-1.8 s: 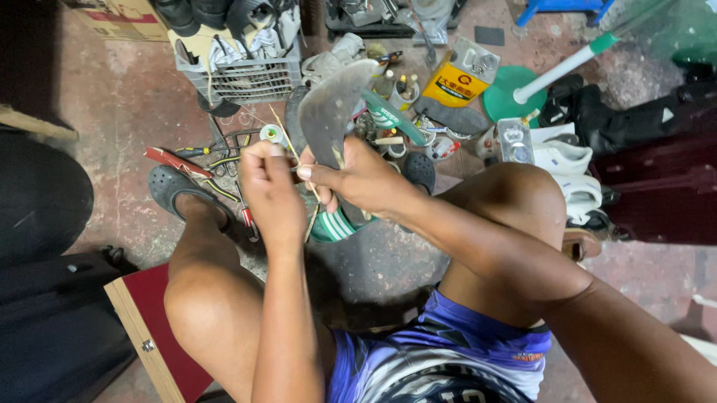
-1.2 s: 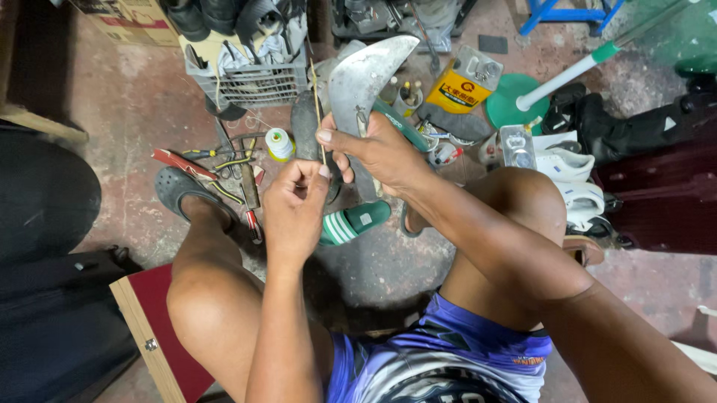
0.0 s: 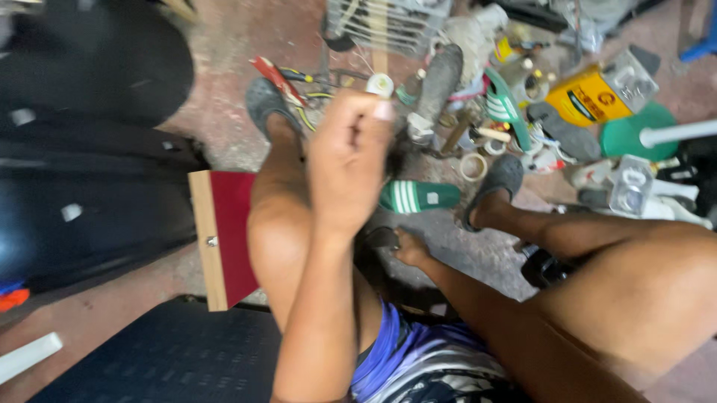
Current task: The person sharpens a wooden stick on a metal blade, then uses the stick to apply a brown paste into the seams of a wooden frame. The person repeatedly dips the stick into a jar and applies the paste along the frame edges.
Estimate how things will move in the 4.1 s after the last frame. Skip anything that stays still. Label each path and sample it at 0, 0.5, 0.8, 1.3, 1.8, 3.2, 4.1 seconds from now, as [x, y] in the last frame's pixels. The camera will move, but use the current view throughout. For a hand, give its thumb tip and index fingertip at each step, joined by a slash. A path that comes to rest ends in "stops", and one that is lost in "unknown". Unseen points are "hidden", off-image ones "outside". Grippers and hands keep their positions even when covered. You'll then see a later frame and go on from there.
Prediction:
curved metal blade: [383, 238] [380, 215] hidden hidden hidden hidden hidden
thin wooden stick: [380, 45] [325, 20] [378, 25] [391, 210] [453, 156] outside outside
wooden box with glass lid: [227, 238] [227, 238] [227, 238] [227, 238] [231, 232] [469, 282] [454, 320]
left hand: [385, 113]/[383, 125] [360, 99]/[358, 102] [376, 109]/[371, 108] [380, 228]/[371, 220] [238, 251]/[175, 266] outside/[379, 365] outside
right hand: [378, 250]/[384, 216] [372, 219]/[385, 196] [365, 195]/[367, 192] [414, 204]/[397, 188] [442, 170]/[444, 149] outside outside

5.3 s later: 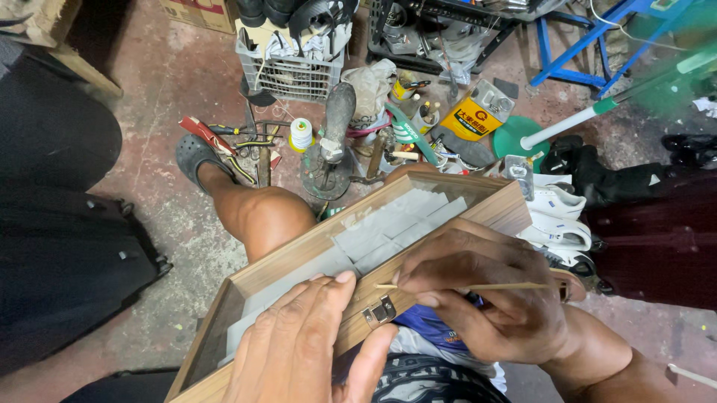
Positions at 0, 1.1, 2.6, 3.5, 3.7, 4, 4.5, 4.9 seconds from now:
thin wooden stick: [462, 287] [429, 287] [465, 257] [558, 307] [548, 253] [529, 195] [501, 164] [470, 134]
wooden box with glass lid: [347, 274] [312, 295] [342, 294] [371, 296] [377, 287] [382, 258] [389, 244] [366, 264]
left hand: [389, 329]/[341, 278] [375, 325]/[324, 260] [391, 331]/[346, 271] [402, 387]/[379, 378] [415, 359]/[408, 357] [441, 362]/[424, 322] [313, 291]/[287, 275] [309, 287]/[290, 273]
right hand: [417, 293]/[415, 284] [375, 286]/[374, 270] [410, 275]/[415, 267] [516, 274]/[495, 256] [523, 236]/[523, 226] [518, 189]/[506, 181] [506, 163]/[492, 156] [461, 134]/[448, 133]

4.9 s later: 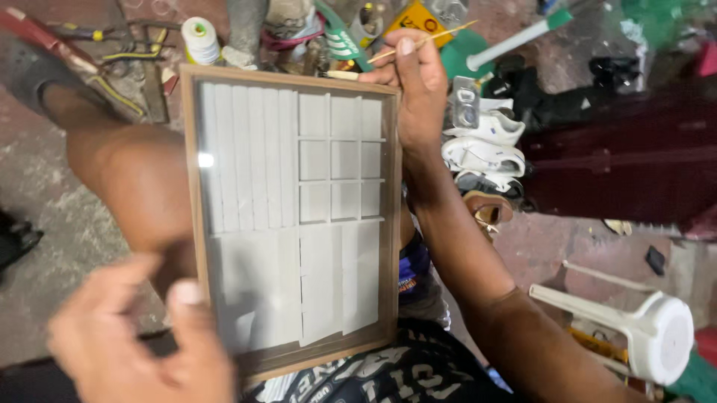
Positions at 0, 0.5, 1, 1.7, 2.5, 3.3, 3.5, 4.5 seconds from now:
thin wooden stick: [422, 40] [400, 21] [366, 14] [389, 13] outside [320, 53] [310, 80] [490, 317]
wooden box with glass lid: [295, 218] [303, 235] [314, 241] [319, 243] [384, 254] [333, 235] [335, 233] [372, 289]
left hand: [207, 273]/[176, 253] [224, 348]/[215, 274] [295, 374]/[256, 297] [261, 331]/[219, 285] [314, 202]/[308, 177] [247, 137]/[236, 101] [260, 95]/[248, 50] [301, 40]/[344, 101]
right hand: [411, 39]/[394, 38] [402, 16]/[383, 9] [369, 4]/[351, 3] [385, 3]/[360, 0] [459, 19]/[449, 7] [267, 83]/[248, 74] [280, 110]/[258, 102] [419, 333]/[431, 333]

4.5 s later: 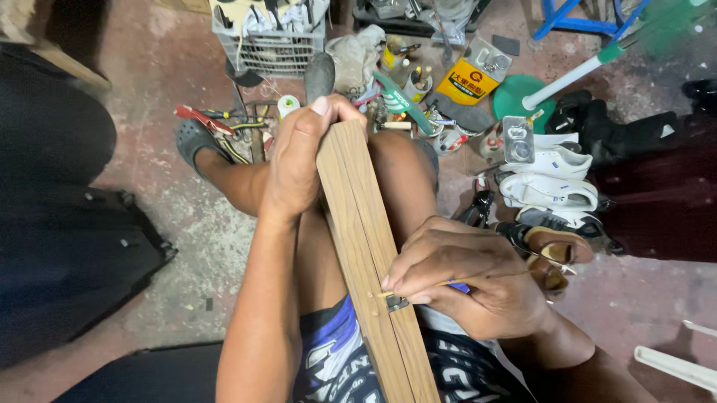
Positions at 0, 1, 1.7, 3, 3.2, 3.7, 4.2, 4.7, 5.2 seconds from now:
thin wooden stick: [454, 282] [508, 291] [507, 313] [503, 264] [537, 223] [480, 232] [477, 236] [477, 236] [511, 224]
wooden box with glass lid: [375, 269] [407, 269] [406, 260] [413, 255] [399, 236] [393, 236] [392, 238] [393, 236] [412, 233]
left hand: [319, 100]/[357, 136] [389, 99]/[395, 124] [409, 95]/[398, 126] [416, 91]/[408, 119] [442, 88]/[416, 113] [441, 95]/[411, 122] [447, 98]/[414, 126] [450, 100]/[417, 128] [448, 101]/[424, 120]
right hand: [404, 298]/[407, 292] [444, 293]/[449, 290] [447, 282]/[449, 275] [458, 271]/[459, 253] [559, 271]/[596, 209] [509, 252]/[495, 232] [481, 239]/[486, 246] [485, 239]/[486, 231] [522, 229]/[516, 224]

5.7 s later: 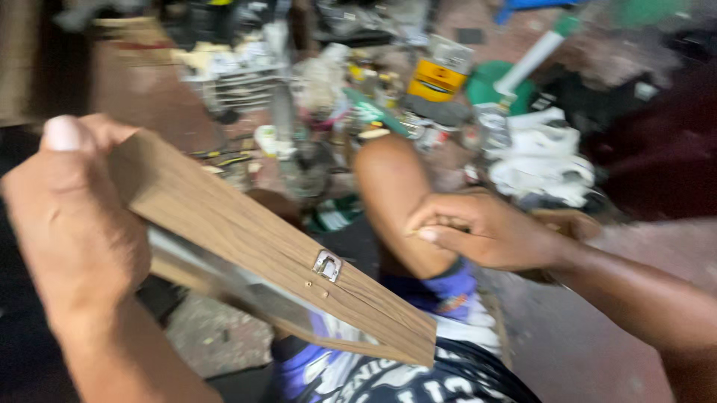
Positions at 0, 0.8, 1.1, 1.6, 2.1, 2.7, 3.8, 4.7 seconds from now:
thin wooden stick: [412, 233] [394, 216] [360, 199] [325, 179] [313, 185] [314, 199] [292, 200] [330, 189]
wooden box with glass lid: [274, 257] [93, 371] [118, 318] [168, 306] [201, 297] [204, 294] [242, 238] [242, 238]
left hand: [65, 142]/[138, 160] [74, 211]/[88, 235] [129, 214]/[134, 235] [176, 234]/[184, 246] [201, 230]/[202, 248] [219, 238]/[215, 244] [147, 221]/[150, 221] [318, 186]/[315, 182]
right hand: [428, 237]/[413, 231] [404, 223]/[387, 219] [365, 203]/[358, 202] [325, 182]/[321, 181] [316, 188]/[311, 186] [318, 200]/[314, 200] [295, 203]/[293, 197] [339, 193]/[336, 191]

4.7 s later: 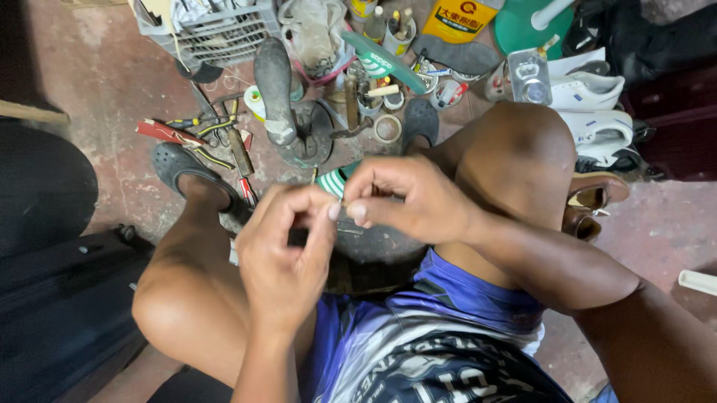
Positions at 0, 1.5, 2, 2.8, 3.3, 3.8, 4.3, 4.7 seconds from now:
thin wooden stick: [342, 204] [320, 196] [341, 192] [327, 209] [328, 192] [327, 189] [320, 220] hidden
left hand: [328, 209]/[324, 204] [304, 199]/[301, 190] [327, 198]/[314, 194] [316, 204]/[321, 202] [318, 197]/[316, 182] [318, 192]/[317, 188] [303, 215]/[313, 219] [243, 204]/[254, 193]
right hand: [354, 211]/[351, 206] [338, 202]/[334, 203] [343, 201]/[339, 189] [343, 214]/[334, 205] [347, 192]/[336, 184] [340, 197]/[340, 183] [337, 217]/[332, 213] [441, 125]/[438, 121]

